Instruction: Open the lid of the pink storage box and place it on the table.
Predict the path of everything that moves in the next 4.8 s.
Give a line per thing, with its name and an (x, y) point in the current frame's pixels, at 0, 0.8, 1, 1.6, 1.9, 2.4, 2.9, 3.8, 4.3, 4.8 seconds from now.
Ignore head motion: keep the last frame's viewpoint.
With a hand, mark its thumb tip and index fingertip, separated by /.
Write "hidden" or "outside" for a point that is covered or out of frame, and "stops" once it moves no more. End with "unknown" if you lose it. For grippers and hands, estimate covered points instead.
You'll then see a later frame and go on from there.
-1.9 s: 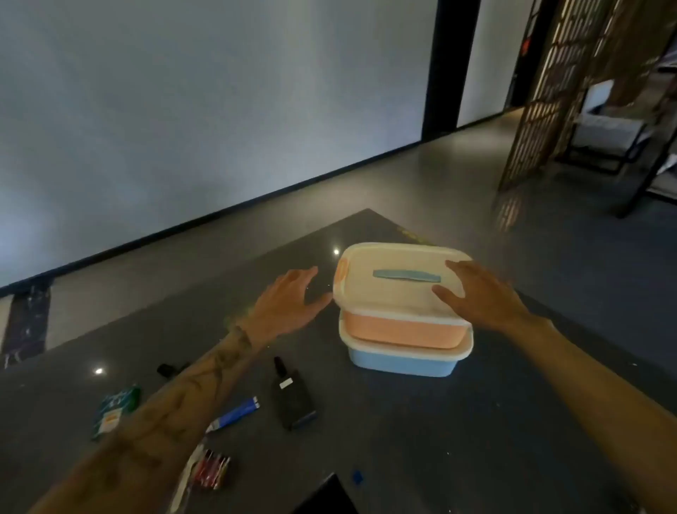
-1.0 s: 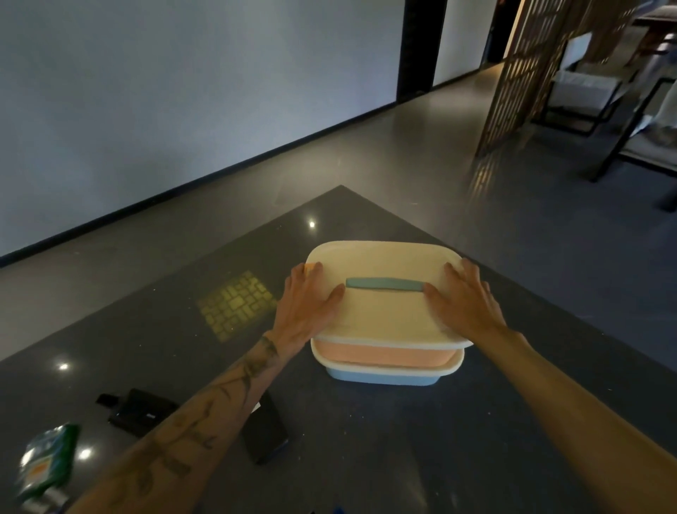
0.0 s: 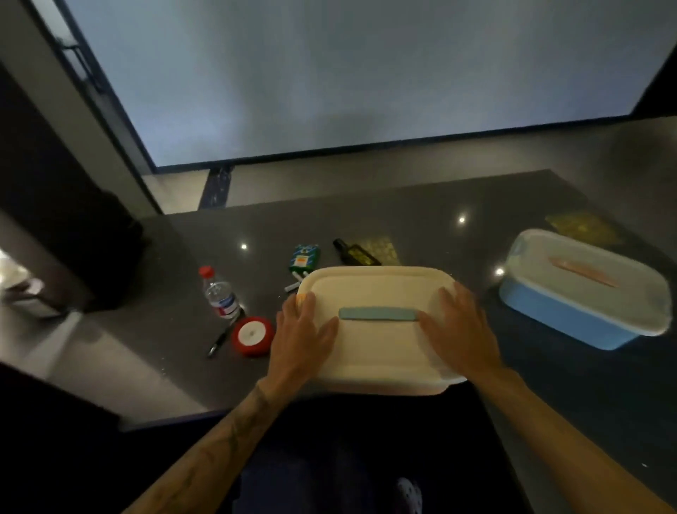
pink storage box: (381, 388) hidden hidden hidden hidden hidden hidden hidden hidden (484, 368)
white lid with blue handle: (379, 322) (316, 353) (318, 341) (319, 342) (320, 342) (322, 343) (322, 346) (491, 374) (505, 371) (607, 397)
left hand: (335, 319)/(312, 294) (275, 356)/(250, 334) (263, 338)/(250, 321) (256, 337)/(240, 319) (247, 337)/(237, 318) (245, 328)/(235, 317) (255, 331)/(245, 326) (435, 318)/(421, 306) (465, 313)/(447, 297) (563, 324)/(543, 301)
right hand: (419, 312)/(437, 295) (346, 330)/(363, 307) (356, 316)/(363, 295) (369, 312)/(374, 295) (370, 314)/(376, 294) (380, 309)/(384, 300) (368, 314)/(379, 309) (577, 374)/(590, 375) (604, 380)/(625, 381) outside

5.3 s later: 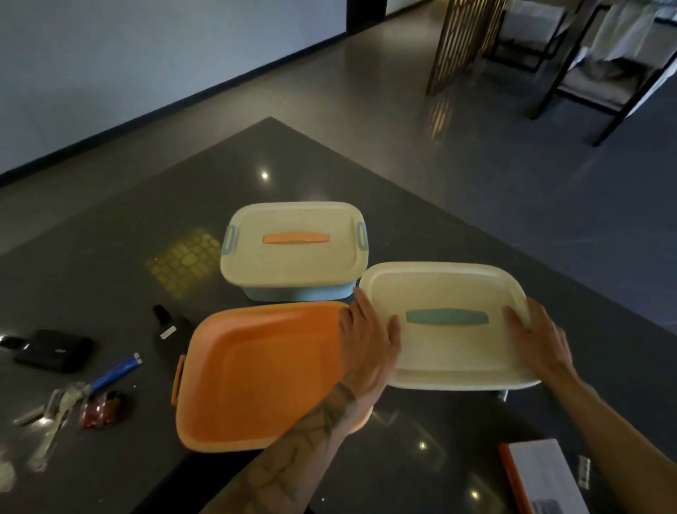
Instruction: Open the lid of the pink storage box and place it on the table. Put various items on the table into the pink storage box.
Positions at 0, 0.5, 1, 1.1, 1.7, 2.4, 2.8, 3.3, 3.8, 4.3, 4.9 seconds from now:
white lid with blue handle: (446, 323) (459, 317) (438, 321) stops
black power adapter with white label: (171, 335) (171, 335) (171, 335) (171, 335) (171, 335) (171, 335) (160, 327) (151, 329) (91, 307) (215, 379) (258, 389)
black power adapter: (53, 350) (53, 350) (53, 350) (53, 350) (53, 350) (53, 350) (52, 344) (56, 335) (68, 335) (106, 337) (219, 363)
left hand: (394, 312)/(355, 285) (424, 305)/(386, 288) (416, 313)/(385, 291) (420, 310)/(397, 282) (186, 390)/(171, 355) (41, 382)/(24, 369) (50, 348)/(24, 349) (75, 340)/(38, 326) (77, 353)/(52, 325) (117, 357)/(93, 320) (227, 383)/(209, 341)
right hand: (508, 309)/(520, 301) (510, 297)/(517, 293) (468, 303)/(481, 288) (437, 302)/(449, 282) (276, 341)/(310, 326) (112, 353)/(136, 319) (153, 357)/(166, 316) (143, 348)/(164, 311) (85, 320)/(108, 292) (200, 385)/(240, 355) (252, 380)/(278, 360)

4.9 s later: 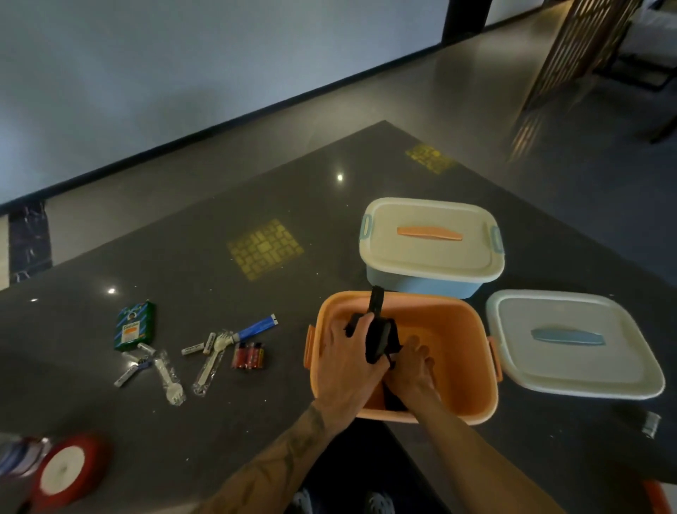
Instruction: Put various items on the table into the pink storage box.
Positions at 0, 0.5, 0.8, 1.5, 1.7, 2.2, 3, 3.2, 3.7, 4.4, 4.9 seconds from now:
black power adapter with white label: (394, 366) (410, 365) (418, 366) (432, 371) (428, 357) stops
black power adapter: (374, 333) (379, 360) (387, 360) (401, 367) (395, 367) stops
water bottle with red cap: (19, 456) (19, 456) (19, 456) (19, 456) (19, 456) (19, 456) outside outside (44, 375) (337, 307) (362, 330)
red ribbon roll: (67, 469) (67, 469) (67, 469) (67, 469) (67, 469) (67, 469) (60, 468) (60, 474) (124, 385) (378, 352) (428, 367)
left hand: (386, 351)/(371, 311) (383, 368)/(367, 339) (397, 369)/(379, 340) (405, 368)/(399, 339) (385, 347)/(380, 325) (185, 369)/(173, 350) outside outside (49, 383)/(11, 372) (358, 319)/(333, 296) (384, 343)/(360, 317)
right hand: (386, 356)/(408, 344) (394, 366)/(427, 341) (411, 360)/(429, 346) (418, 357)/(435, 337) (393, 335)/(407, 320) (212, 344)/(222, 314) (20, 499)/(38, 438) outside/(42, 447) (100, 419)/(124, 358) (358, 364)/(386, 316) (411, 386)/(431, 332)

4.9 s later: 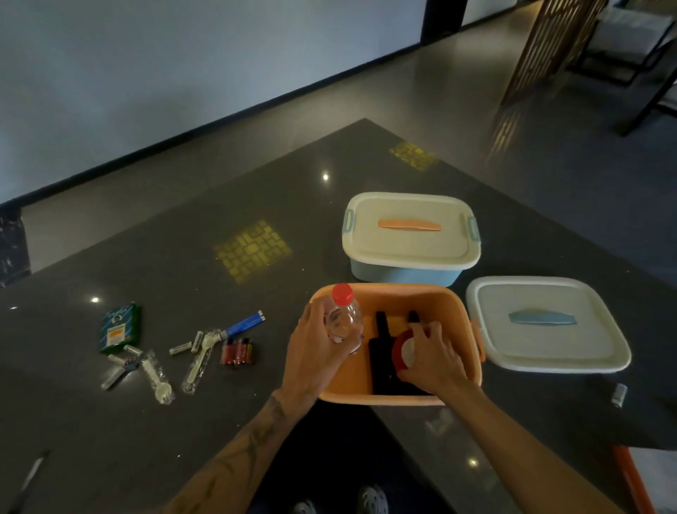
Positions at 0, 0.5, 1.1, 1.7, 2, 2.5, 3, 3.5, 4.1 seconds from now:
water bottle with red cap: (343, 318) (354, 343) (354, 357) stops
red ribbon roll: (408, 351) (415, 359) (415, 357) (424, 362) stops
black pen: (29, 481) (29, 481) (29, 481) (29, 481) (29, 481) (15, 483) (33, 429) (57, 410) (73, 405)
pair of white batteries: (125, 354) (125, 354) (125, 354) (125, 354) (125, 354) (125, 354) (118, 362) (111, 371) (129, 367)
left hand: (364, 329)/(340, 306) (372, 343)/(352, 326) (359, 346)/(351, 346) (244, 347)/(238, 329) (68, 421)/(59, 408) (8, 496)/(0, 500) (23, 440)/(21, 443) (46, 423)/(44, 422) (63, 419)/(61, 418)
right hand: (394, 370)/(411, 318) (398, 380)/(416, 323) (395, 374)/(414, 328) (285, 328)/(300, 293) (143, 378)/(156, 334) (91, 393)/(109, 355) (89, 387)/(94, 365) (107, 379)/(101, 370) (115, 374)/(118, 369)

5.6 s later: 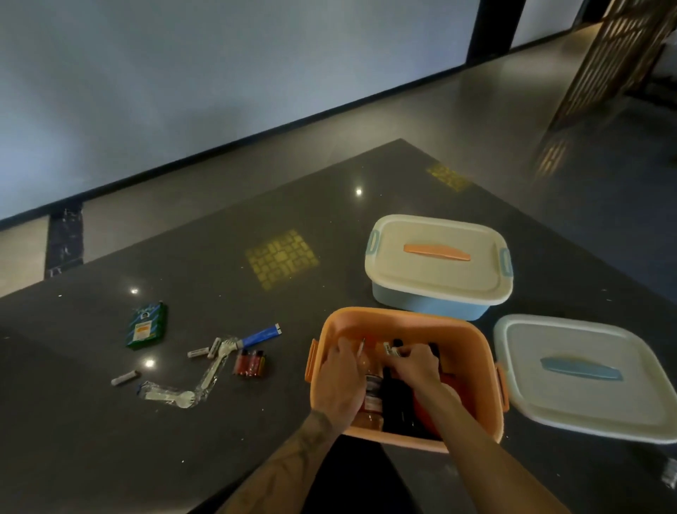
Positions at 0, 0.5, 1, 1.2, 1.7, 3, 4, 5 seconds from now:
green striped card box: (146, 324) (146, 324) (146, 324) (146, 324) (167, 307) (426, 377) (444, 394) (444, 394)
pack of red batteries: (250, 365) (250, 365) (250, 365) (250, 365) (248, 364) (467, 351) (397, 353) (407, 352)
left hand: (362, 354)/(359, 337) (336, 349)/(335, 343) (172, 344)/(164, 342) (148, 330)/(129, 329) (177, 317)/(156, 310) (453, 401)/(415, 360) (372, 381)/(372, 373) (330, 362)/(335, 356)
right hand: (382, 345)/(387, 357) (394, 343)/(392, 351) (232, 312)/(241, 303) (206, 316)/(214, 306) (239, 341)/(243, 326) (447, 367)/(466, 335) (384, 366)/(397, 333) (361, 328)/(365, 311)

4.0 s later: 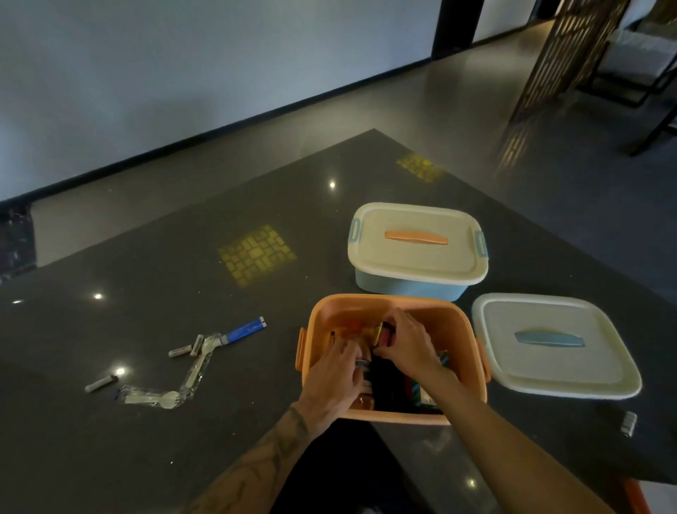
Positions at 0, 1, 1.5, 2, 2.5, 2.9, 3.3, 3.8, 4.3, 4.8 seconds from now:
pack of red batteries: (384, 336) (394, 334) stops
blue tube: (244, 332) (244, 332) (240, 335) (244, 340) (351, 299) (385, 331) (380, 338) (372, 347) stops
wrapped white plastic fork: (152, 397) (152, 397) (152, 397) (152, 397) (152, 397) (152, 397) (152, 397) (152, 397) (152, 397) (172, 410)
wrapped white plastic fork: (200, 364) (200, 364) (200, 364) (200, 364) (200, 364) (200, 364) (200, 364) (200, 364) (195, 374) (221, 375)
white battery: (100, 384) (100, 384) (100, 384) (100, 384) (100, 384) (100, 384) (100, 384) (108, 379) (144, 388) (154, 387)
white battery: (179, 351) (179, 351) (179, 351) (181, 343) (297, 303) hidden hidden hidden hidden hidden
white battery: (197, 346) (197, 346) (197, 346) (197, 346) (197, 346) (197, 346) (197, 346) (197, 346) (195, 343) (213, 342)
left hand: (362, 365)/(362, 357) (322, 347)/(326, 342) (173, 370)/(170, 355) (177, 345)/(177, 343) (294, 305)/(292, 306) (347, 340)/(343, 334) (278, 338)/(275, 332) (103, 390)/(103, 372) (130, 390)/(137, 380) (143, 389)/(146, 380)
right hand: (373, 349)/(383, 317) (349, 313)/(352, 297) (225, 343)/(217, 323) (226, 338)/(221, 330) (331, 298)/(335, 290) (378, 328)/(384, 329) (354, 305)/(361, 300) (188, 347)/(198, 335) (185, 350)/(190, 333) (211, 350)/(206, 339)

